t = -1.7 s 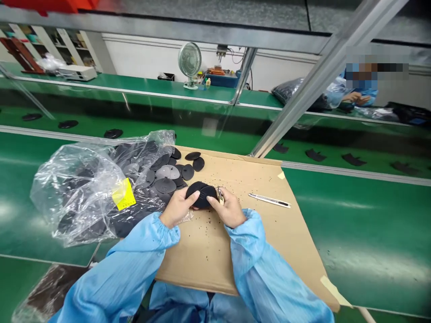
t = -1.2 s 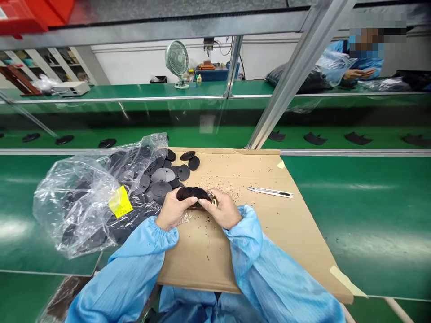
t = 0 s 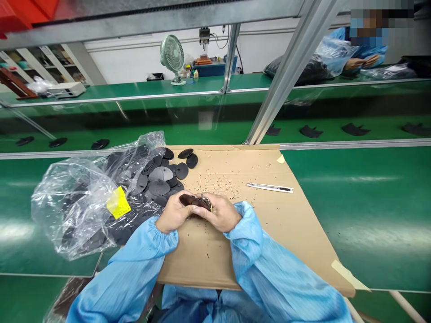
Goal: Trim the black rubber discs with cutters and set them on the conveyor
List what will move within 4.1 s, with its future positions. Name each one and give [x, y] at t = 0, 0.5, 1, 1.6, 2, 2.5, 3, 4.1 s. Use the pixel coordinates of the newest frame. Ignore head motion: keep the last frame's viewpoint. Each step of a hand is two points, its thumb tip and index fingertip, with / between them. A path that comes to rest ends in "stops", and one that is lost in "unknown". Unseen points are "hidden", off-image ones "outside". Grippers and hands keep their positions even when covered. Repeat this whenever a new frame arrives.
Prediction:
small metal cutters: [207, 202] [212, 200] [208, 202] [209, 201] [215, 197] [214, 204] [211, 202] [206, 206]
left hand: [199, 206]/[194, 201] [193, 203]/[189, 198] [193, 206]/[190, 201] [197, 205]/[193, 199] [194, 200]/[190, 195] [194, 209]/[190, 205] [193, 196]/[194, 190] [192, 195]/[195, 187]
right hand: [194, 209]/[196, 206] [191, 208]/[196, 193] [193, 210]/[192, 196] [196, 208]/[189, 194] [196, 203]/[201, 195] [195, 210]/[199, 204] [200, 202]/[196, 196] [199, 203]/[190, 200]

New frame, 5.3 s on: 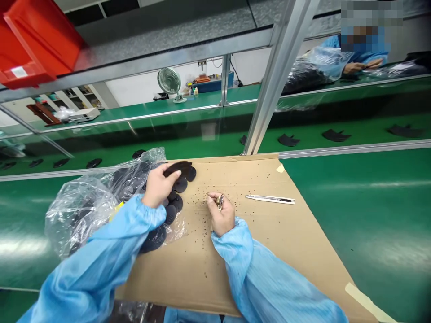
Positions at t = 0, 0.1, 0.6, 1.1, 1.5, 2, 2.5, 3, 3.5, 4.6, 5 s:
small metal cutters: [220, 201] [219, 202] [226, 202] [235, 199] [223, 199] [207, 204] [201, 207] [202, 207] [199, 210] [192, 225] [192, 227]
curved black rubber piece: [176, 169] [176, 155] [174, 152] stops
black oval rubber disc: [178, 169] [176, 155] [175, 152] stops
curved black rubber piece: [243, 140] [243, 140] [243, 140] [247, 141] [222, 137] [172, 198] [172, 201] [173, 201] [171, 202] [175, 219] [178, 223]
left hand: [181, 171]/[178, 165] [177, 157]/[177, 152] [231, 147]/[228, 141] [247, 147]/[247, 146] [221, 139]/[214, 132] [175, 195]/[177, 191] [177, 198]/[180, 194] [178, 198]/[179, 194] [177, 200]/[177, 188] [181, 205]/[184, 205] [185, 208]/[186, 208]
right hand: [209, 198]/[208, 195] [208, 198]/[208, 196] [217, 195]/[214, 200] [227, 192]/[221, 197] [212, 194]/[219, 191] [200, 204]/[201, 191] [195, 209]/[197, 195] [202, 209]/[197, 198] [196, 213]/[192, 202] [191, 229]/[184, 223] [197, 230]/[189, 225]

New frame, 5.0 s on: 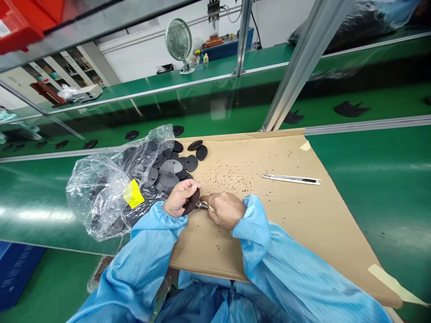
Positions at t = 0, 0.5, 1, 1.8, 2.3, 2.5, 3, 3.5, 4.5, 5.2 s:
small metal cutters: [205, 205] [220, 156] [212, 146] [222, 183] [222, 184] [221, 182] [215, 192] [214, 189] [216, 196] [226, 186]
curved black rubber piece: [192, 201] [209, 179] [204, 176] [202, 183] [203, 185] [202, 184] [202, 194] [200, 188] [200, 190] [194, 183]
black oval rubber disc: [201, 153] [201, 153] [205, 154] [209, 185] [206, 186] [205, 186] [204, 195] [203, 188] [200, 189] [194, 183]
left hand: [197, 186]/[198, 187] [199, 184]/[203, 178] [193, 176]/[198, 176] [203, 185]/[202, 177] [206, 188]/[206, 179] [204, 187]/[204, 180] [206, 197]/[206, 194] [203, 192]/[199, 187] [197, 186]/[205, 182] [198, 181]/[195, 176]
right hand: [210, 208]/[201, 204] [215, 162]/[217, 159] [207, 153]/[211, 154] [212, 184]/[214, 184] [210, 183]/[213, 184] [209, 185]/[213, 181] [201, 203]/[197, 185] [200, 197]/[200, 182] [207, 193]/[201, 189] [215, 183]/[214, 176]

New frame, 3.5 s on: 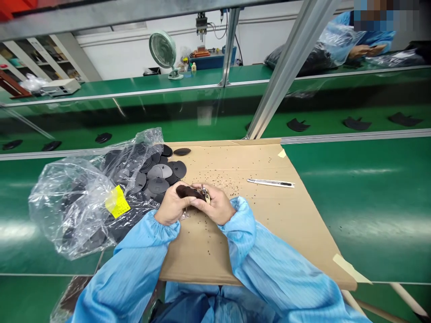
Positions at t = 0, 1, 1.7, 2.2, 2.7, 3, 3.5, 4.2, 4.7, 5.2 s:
small metal cutters: [205, 194] [207, 200] [217, 191] [224, 182] [224, 184] [229, 183] [222, 181] [207, 189] [203, 188] [203, 190]
curved black rubber piece: [189, 192] [188, 194] [182, 187] [178, 133] [171, 135] stops
black oval rubber disc: [193, 193] [189, 194] [183, 187] [178, 133] [171, 135] stops
curved black rubber piece: [247, 126] [247, 126] [247, 126] [247, 126] [247, 126] [246, 127] [231, 124] [178, 185] stops
left hand: [195, 197]/[190, 192] [189, 191]/[196, 187] [190, 186]/[186, 181] [182, 136]/[182, 129] [228, 132]/[223, 127] [245, 131]/[237, 118] [218, 123]/[216, 123] [183, 180]/[183, 178] stops
right hand: [192, 202]/[192, 187] [199, 198]/[193, 193] [206, 188]/[206, 181] [214, 179]/[214, 176] [217, 178]/[215, 178] [225, 176]/[221, 175] [214, 178]/[218, 173] [200, 190]/[201, 178] [202, 190]/[199, 180] [207, 193]/[198, 183]

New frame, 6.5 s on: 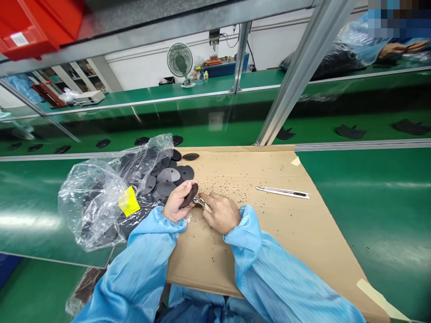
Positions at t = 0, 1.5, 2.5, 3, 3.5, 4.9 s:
small metal cutters: [201, 202] hidden [219, 190] [218, 189] [215, 197] [216, 199]
curved black rubber piece: [190, 195] [183, 179] [194, 185] [195, 188] [197, 198] [199, 193]
left hand: [194, 184]/[197, 183] [186, 181]/[191, 178] [201, 190]/[196, 181] [201, 190]/[199, 182] [203, 202]/[201, 197] [200, 193]/[203, 188]
right hand: [205, 208]/[198, 196] [200, 171]/[198, 167] [208, 190]/[212, 182] [206, 188]/[209, 183] [199, 206]/[200, 186] [206, 197]/[202, 193]

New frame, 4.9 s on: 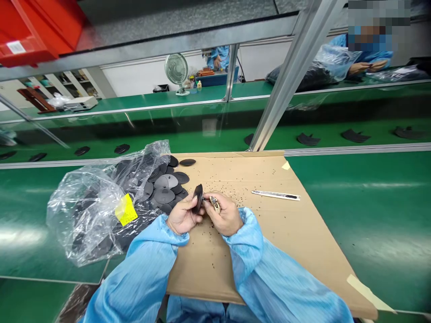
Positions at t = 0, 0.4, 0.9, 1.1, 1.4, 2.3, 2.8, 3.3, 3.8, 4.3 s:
small metal cutters: [215, 204] [213, 206] [220, 192] [222, 190] [221, 192] [226, 190] [225, 191] [225, 191] [227, 189] [231, 189]
curved black rubber piece: [197, 198] [199, 199] [195, 193] [195, 193] [199, 194] [196, 196] [192, 192] [190, 192] [189, 194] [196, 189]
left hand: [199, 199]/[201, 193] [199, 200]/[203, 189] [198, 194]/[188, 181] [197, 194]/[190, 184] [193, 188]/[197, 187] [198, 199]/[196, 200] [193, 193]/[193, 190] [191, 194]/[194, 185] [191, 197]/[194, 180] [195, 186]/[194, 182]
right hand: [205, 202]/[201, 198] [206, 204]/[200, 200] [210, 194]/[208, 186] [211, 189]/[211, 186] [208, 193]/[209, 190] [212, 191]/[215, 186] [213, 192]/[213, 186] [214, 190]/[214, 186] [216, 188]/[216, 184] [220, 187]/[220, 183]

